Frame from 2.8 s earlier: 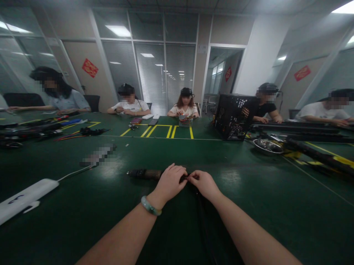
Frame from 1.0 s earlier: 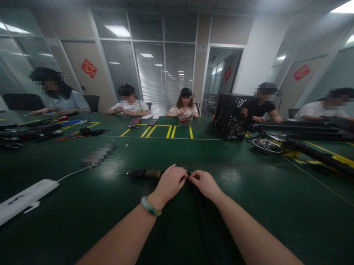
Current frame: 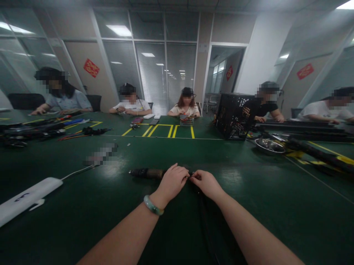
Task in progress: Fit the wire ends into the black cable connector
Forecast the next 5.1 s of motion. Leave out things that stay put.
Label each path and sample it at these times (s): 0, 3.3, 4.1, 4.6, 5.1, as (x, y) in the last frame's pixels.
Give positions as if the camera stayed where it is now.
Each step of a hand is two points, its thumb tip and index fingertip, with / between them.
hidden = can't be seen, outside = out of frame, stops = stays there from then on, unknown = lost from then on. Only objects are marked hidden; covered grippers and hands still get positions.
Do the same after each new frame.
black cylindrical connector with cable: hidden hidden (239, 210) (161, 198) (161, 193)
left hand: (185, 178)/(190, 177) (184, 179)/(183, 169) (186, 175)/(187, 165) (196, 198)/(202, 188) (198, 236)/(208, 208)

